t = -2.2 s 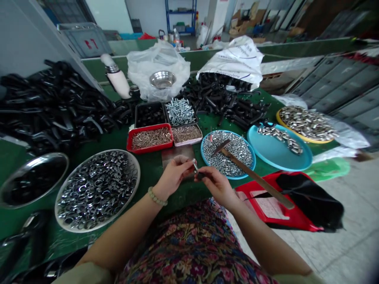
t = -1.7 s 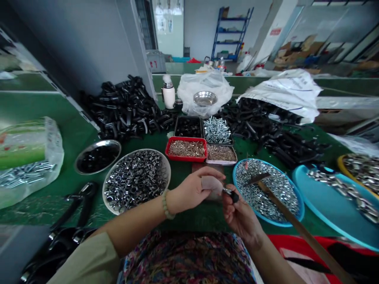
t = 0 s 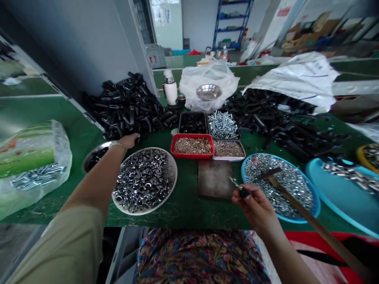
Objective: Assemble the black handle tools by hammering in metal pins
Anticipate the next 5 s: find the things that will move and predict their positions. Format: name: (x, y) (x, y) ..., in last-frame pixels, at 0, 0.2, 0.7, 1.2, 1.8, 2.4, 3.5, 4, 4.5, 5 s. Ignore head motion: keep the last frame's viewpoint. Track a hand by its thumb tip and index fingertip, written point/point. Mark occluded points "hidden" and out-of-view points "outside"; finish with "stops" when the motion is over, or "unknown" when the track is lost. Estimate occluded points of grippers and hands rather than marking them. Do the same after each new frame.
screw with black knob: (241, 190) (242, 189) (226, 201) (238, 196) (234, 210) (237, 213) (239, 228) (237, 226) (208, 185) (220, 185)
black slotted handle: hidden (142, 137) (203, 188) (218, 189) (220, 194) (221, 199) (219, 208) (222, 211) (205, 182) (218, 183)
right hand: (247, 195)/(245, 188) (246, 192)/(244, 186) (233, 207)/(223, 200) (241, 203)/(238, 195) (242, 215)/(232, 208) (240, 219)/(231, 209) (242, 232)/(233, 211) (241, 229)/(236, 212) (213, 171)/(212, 169) (200, 142)/(199, 142)

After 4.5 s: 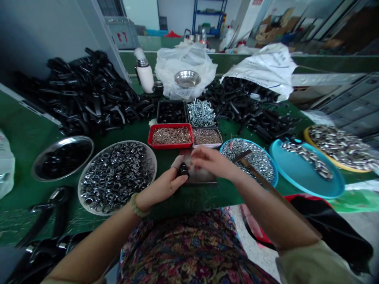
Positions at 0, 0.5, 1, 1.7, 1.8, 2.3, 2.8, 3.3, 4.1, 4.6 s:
wooden-handled hammer: (264, 181) (264, 181) (264, 181) (240, 156) (250, 166) (224, 158) (253, 163) (271, 180) stops
screw with black knob: (185, 171) (198, 170) (199, 171) (200, 171) (200, 171) (200, 170) hidden hidden hidden hidden
black slotted handle: (182, 169) (196, 168) (197, 166) (198, 166) (197, 166) (196, 165) (193, 162) (190, 158) (182, 163) (192, 169)
metal spring: hidden hidden hidden hidden hidden hidden hidden (309, 160) (192, 159) (198, 158)
left hand: (193, 178)/(194, 157) (196, 175)/(200, 165) (197, 174)/(198, 162) stops
right hand: (190, 157)/(189, 155) (178, 130)/(178, 130) (204, 159)/(205, 159) (232, 162)/(234, 154) (247, 166)/(251, 159) (218, 165)/(213, 157) (264, 164)/(264, 159) (307, 163)/(309, 162) (195, 157)/(195, 158) (198, 161)/(196, 156)

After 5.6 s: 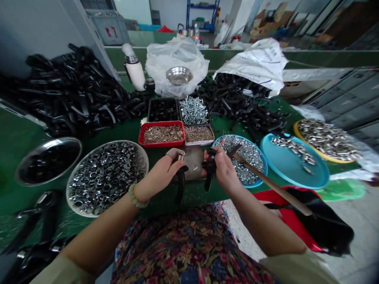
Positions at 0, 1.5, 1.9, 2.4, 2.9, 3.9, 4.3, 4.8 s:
wooden-handled hammer: (262, 177) (262, 177) (262, 177) (262, 177) (262, 177) (239, 159) (210, 159) (238, 157)
black slotted handle: (181, 177) (177, 168) (177, 168) (177, 168) (185, 168) (188, 168) (188, 169) (193, 170)
black curved handle: (210, 168) (182, 157) (182, 157) (182, 157) (190, 157) (185, 154) (185, 156) (183, 166)
metal spring: (180, 158) (192, 164) (192, 164) (192, 164) (192, 163) (193, 161) (194, 162) (196, 151)
left hand: (184, 158)/(184, 161) (171, 145)/(177, 144) (168, 130)/(170, 127) (169, 127)/(170, 121) (182, 158)/(188, 147) (182, 169)/(187, 161) (182, 169)/(188, 160) (189, 161)/(192, 163)
right hand: (215, 151)/(209, 155) (173, 133)/(172, 132) (196, 148)/(194, 149) (196, 158)/(197, 159) (198, 174)/(196, 173) (241, 163)/(241, 158) (208, 160)/(204, 153) (240, 157)/(241, 150)

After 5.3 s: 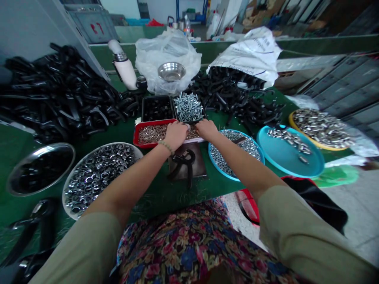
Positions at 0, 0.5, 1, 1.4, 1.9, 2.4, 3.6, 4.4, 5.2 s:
wooden-handled hammer: (238, 141) (238, 141) (238, 141) (238, 141) (241, 156) (221, 154) (202, 160) (219, 162) (220, 164)
left hand: (188, 132)/(186, 134) (190, 123)/(192, 125) (178, 153)/(180, 154) (182, 159)/(180, 160) (182, 164)/(183, 163) (181, 169)/(183, 164) (186, 127)/(187, 130) (186, 151)/(188, 152) (188, 156)/(188, 150)
right hand: (196, 130)/(196, 130) (196, 138)/(192, 137) (187, 150)/(186, 151) (188, 153)/(187, 154) (235, 158)/(237, 151) (221, 159)/(219, 150) (202, 168)/(198, 156) (217, 164)/(214, 155) (219, 164)/(215, 156)

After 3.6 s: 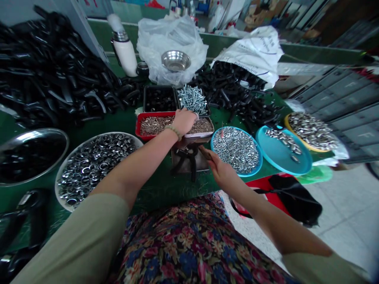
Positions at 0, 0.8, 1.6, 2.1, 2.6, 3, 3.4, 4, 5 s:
wooden-handled hammer: (207, 155) (230, 157) (229, 159) (221, 162) (213, 165) (222, 160) (224, 163) (218, 165) hidden
black curved handle: (180, 162) (183, 161) (185, 160) (184, 165) (187, 162) (189, 157) (189, 158) (188, 160) (184, 165)
left hand: (192, 121)/(192, 124) (192, 146)/(194, 146) (191, 151)/(192, 145) (191, 148)/(192, 149) (191, 154)/(192, 151) (194, 155)/(193, 155) (194, 158)/(190, 158) (190, 167)/(193, 157) (55, 143)/(56, 147)
right hand: (209, 162)/(204, 151) (223, 159)/(220, 151) (225, 160)/(220, 151) unknown

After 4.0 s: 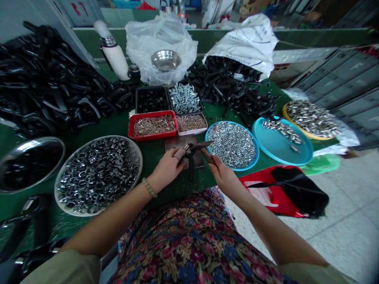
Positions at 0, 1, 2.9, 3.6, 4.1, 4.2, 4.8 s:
wooden-handled hammer: (210, 160) hidden hidden (250, 162) stops
black slotted handle: (191, 166) (193, 164) (7, 237) (22, 233) (22, 227) stops
black curved handle: (183, 157) (179, 162) outside outside outside stops
metal spring: (187, 147) (186, 147) outside (12, 213) hidden hidden hidden
silver screw: hidden hidden hidden (187, 122) (196, 151) (200, 145) (178, 146)
left hand: (183, 164)/(186, 153) (52, 150)/(53, 153) outside (1, 216)/outside (141, 102)/(144, 101) (143, 103)/(145, 99) (170, 144)/(169, 138)

